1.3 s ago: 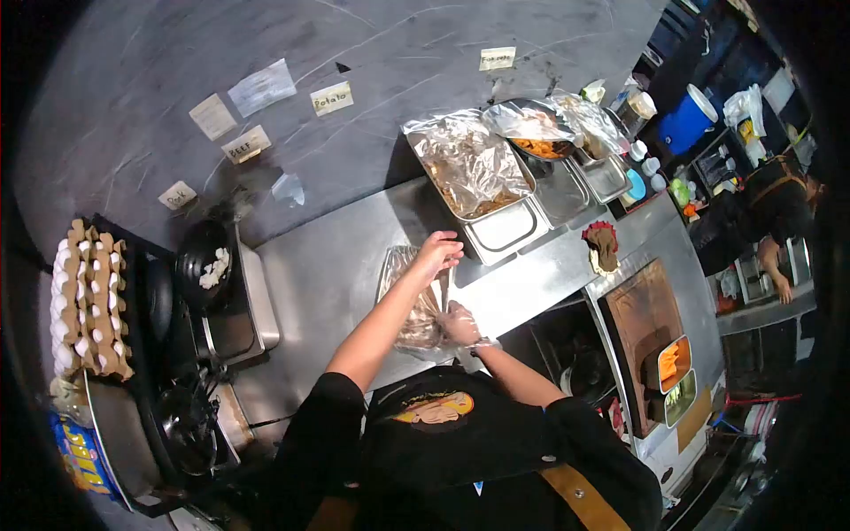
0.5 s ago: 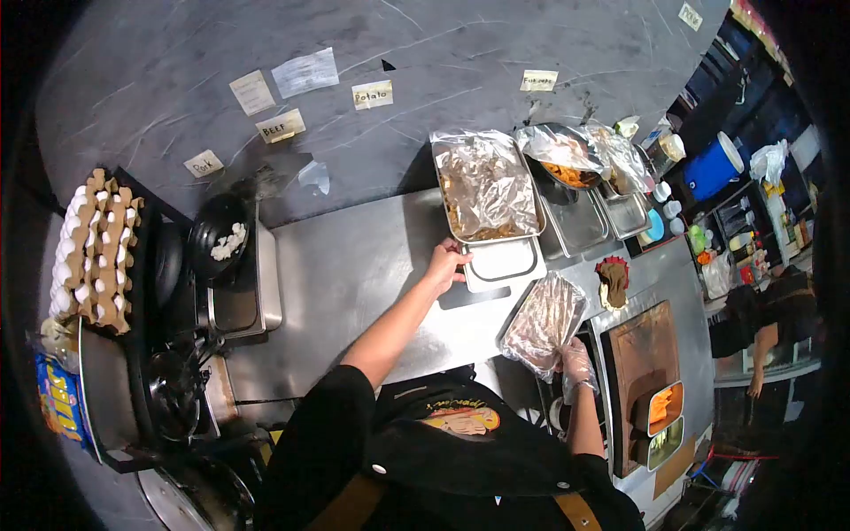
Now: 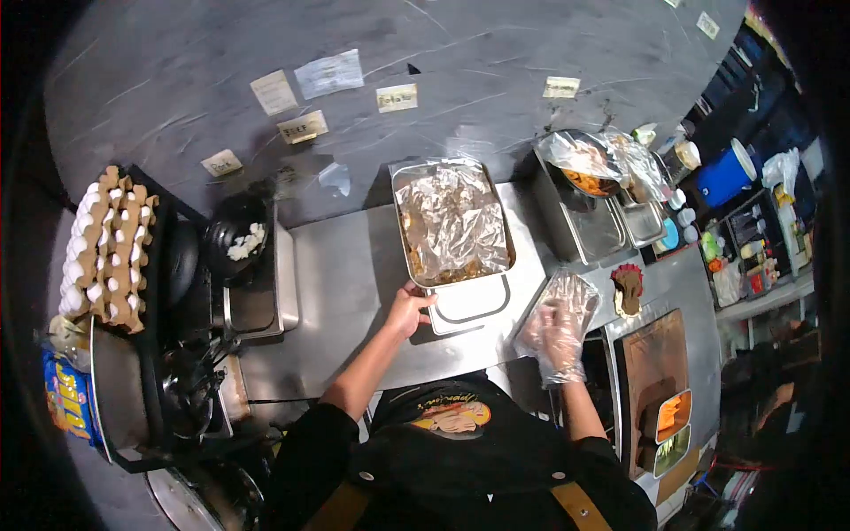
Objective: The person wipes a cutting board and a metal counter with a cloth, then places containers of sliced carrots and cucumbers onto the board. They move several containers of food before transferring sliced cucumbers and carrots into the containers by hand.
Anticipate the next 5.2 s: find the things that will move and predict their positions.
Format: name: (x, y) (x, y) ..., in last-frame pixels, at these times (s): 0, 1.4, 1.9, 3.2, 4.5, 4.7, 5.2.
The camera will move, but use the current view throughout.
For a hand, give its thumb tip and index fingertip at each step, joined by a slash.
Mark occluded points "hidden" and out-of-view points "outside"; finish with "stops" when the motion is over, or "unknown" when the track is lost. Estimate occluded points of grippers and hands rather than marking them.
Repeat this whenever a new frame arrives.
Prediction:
lidded steel pan stacked with covered beef tray: (453, 239) (311, 254) (307, 246) stops
lidded steel pan stacked with black bowl of orange food: (583, 189) hidden hidden (585, 188) (541, 189) (543, 184) (542, 176)
left hand: (437, 292)/(434, 282) (311, 339)/(313, 339) (298, 333)/(303, 337) (390, 351)/(390, 349) (411, 339)/(409, 336) (417, 339)/(416, 336) (445, 343)/(443, 338)
right hand: (545, 308)/(550, 302) (364, 293)/(371, 284) (352, 283)/(353, 283) (571, 204)/(563, 201) (557, 218)/(552, 224) (567, 204)/(561, 214) (564, 192)/(556, 201)

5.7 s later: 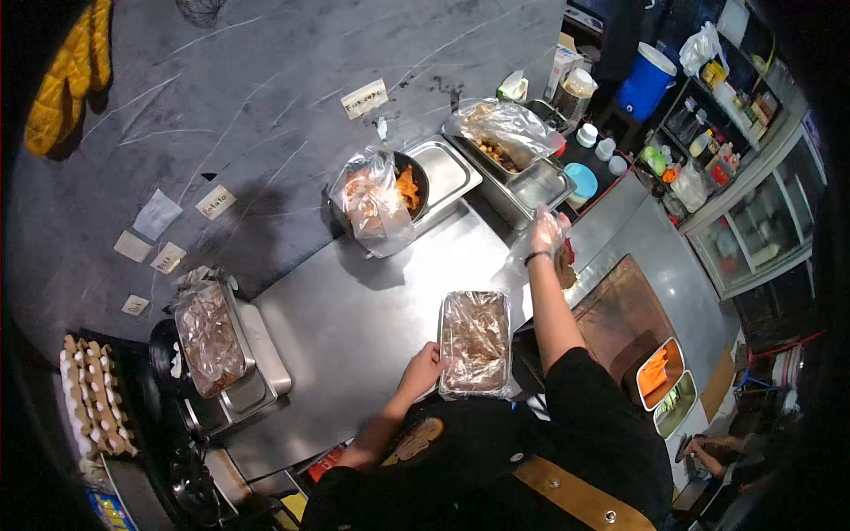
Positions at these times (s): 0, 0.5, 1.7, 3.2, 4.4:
small plastic-wrapped tray of meat: (474, 342) (437, 344) (336, 403) (327, 441) (331, 437)
lidded steel pan stacked with black bowl of orange food: (396, 191) (396, 191) (396, 191) (396, 191) (414, 185)
lidded steel pan stacked with covered potato tray: (513, 151) (516, 158) (505, 279) (340, 336) (339, 331)
left hand: (447, 357)/(438, 347) (406, 355)/(399, 351) (323, 421)/(313, 416) (327, 457)/(314, 460) (319, 456)/(315, 458)
right hand: (539, 203)/(551, 210) (545, 212)/(549, 217) (522, 356)/(548, 343) (387, 288)/(396, 277) (446, 180)/(446, 177)

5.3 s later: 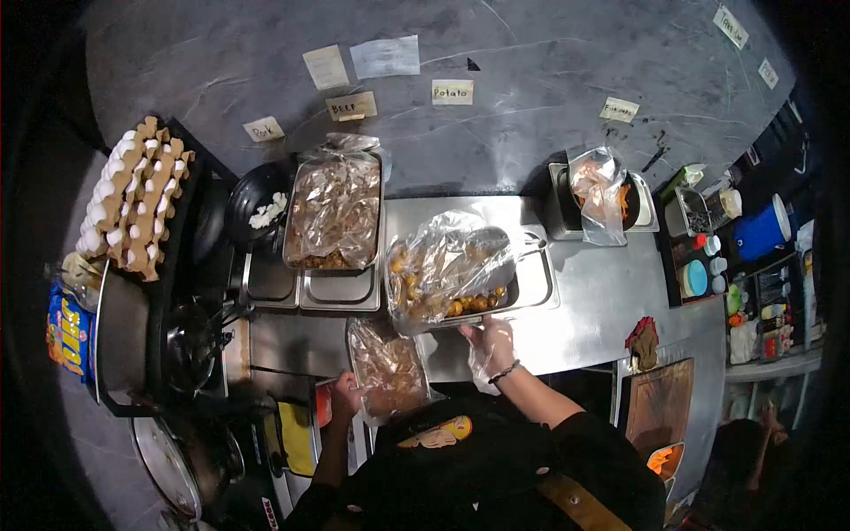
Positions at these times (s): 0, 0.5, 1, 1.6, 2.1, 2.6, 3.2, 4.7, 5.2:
small plastic-wrapped tray of meat: (388, 369) (388, 367) (389, 367) (389, 369) (394, 371) (393, 366) (368, 380) (290, 342) (281, 343)
lidded steel pan stacked with black bowl of orange food: (602, 199) (602, 199) (602, 199) (602, 199) (601, 197) (585, 196) stops
lidded steel pan stacked with covered potato tray: (465, 275) (460, 218) (453, 192) stops
left hand: (367, 387)/(355, 381) (366, 384)/(354, 376) (363, 384)/(356, 376) (363, 384)/(355, 380) (369, 385)/(358, 379) (369, 384)/(360, 372) (362, 399)/(352, 397) (292, 354)/(303, 360) (445, 431)/(440, 413)
right hand: (483, 311)/(477, 311) (462, 265)/(467, 271) (459, 220)/(456, 222) (593, 254)/(586, 253) (615, 224)/(618, 218) (603, 227)/(594, 227) (567, 247)/(582, 238) (458, 383)/(456, 368) (569, 425)/(574, 411)

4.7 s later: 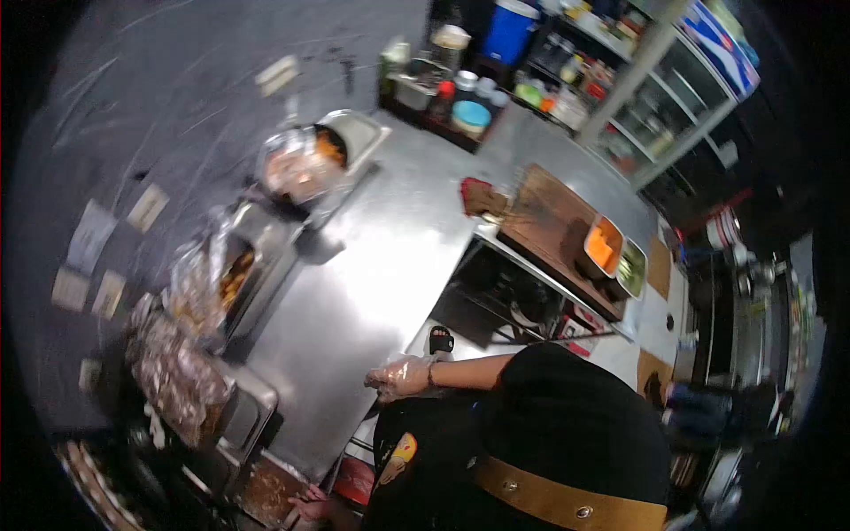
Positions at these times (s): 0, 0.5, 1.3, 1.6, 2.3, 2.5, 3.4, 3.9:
small plastic-wrapped tray of meat: (270, 493) (267, 499) (263, 510) stops
left hand: (286, 495)/(298, 490) (432, 416)/(414, 409) (165, 510)/(167, 507) (150, 498)/(153, 485) (160, 459)/(157, 462) (160, 472)/(155, 474) unknown
right hand: (383, 387)/(370, 379) (496, 313)/(487, 301) (377, 409)/(363, 405) (370, 427)/(353, 422) (309, 431)/(295, 426) (318, 431)/(303, 427) (350, 425)/(331, 422) (299, 461)/(296, 452)

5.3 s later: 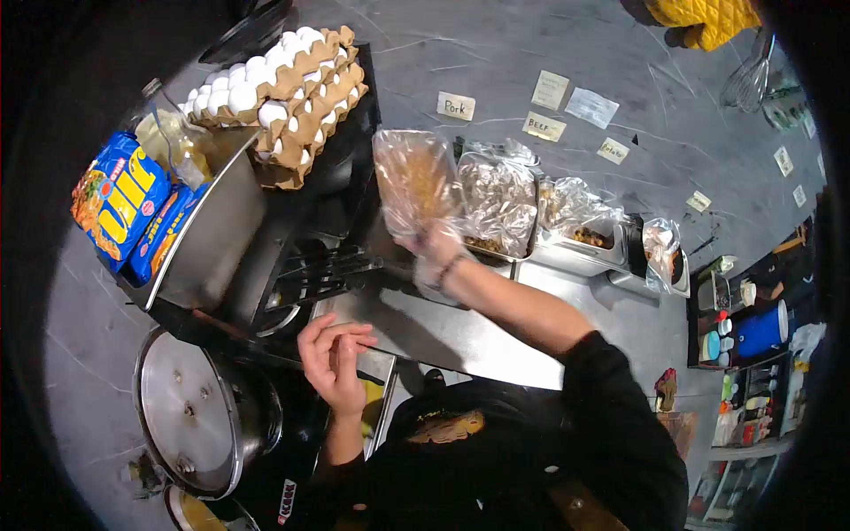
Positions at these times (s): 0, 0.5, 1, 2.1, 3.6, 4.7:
red and brown cloth: (665, 389) (665, 389) (665, 389) (676, 384) (504, 357) (348, 312)
left hand: (345, 333)/(329, 310) (364, 365)/(353, 348) (407, 356)/(397, 338) (498, 435)/(484, 428) (437, 429)/(436, 427) (352, 384)/(331, 372)
right hand: (416, 219)/(410, 218) (383, 201)/(383, 207) (388, 191)/(371, 192) (665, 371)/(667, 372) (515, 361)/(504, 352) (350, 317)/(342, 314)

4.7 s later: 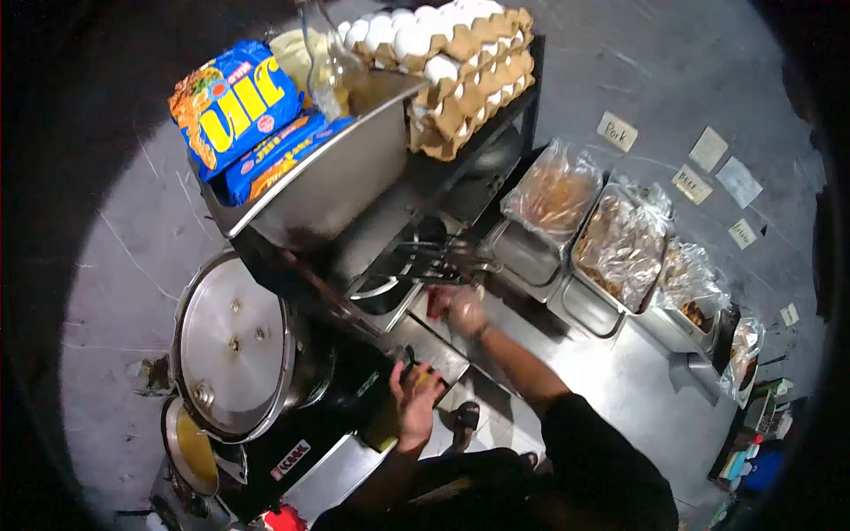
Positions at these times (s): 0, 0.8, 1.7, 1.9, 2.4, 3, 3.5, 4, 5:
red and brown cloth: (442, 303) (454, 336) (444, 341) stops
wooden cutting board: outside outside outside outside outside (651, 516) (650, 438) (647, 405) (635, 396)
steel container of carrot sticks: outside outside outside outside outside outside (663, 450) (659, 414) (649, 405)
steel container of cucumber sticks: outside outside outside outside outside outside (689, 478) (694, 437) (686, 429)
left hand: (423, 381)/(406, 360) (405, 313)/(401, 298) (640, 504)/(646, 497) (654, 516)/(666, 505) (673, 526)/(673, 511) (662, 470)/(648, 455) (620, 398)/(598, 393) (595, 367)/(575, 365) (575, 356)/(561, 352)
right hand: (441, 308)/(434, 302) (437, 356)/(424, 345) unknown

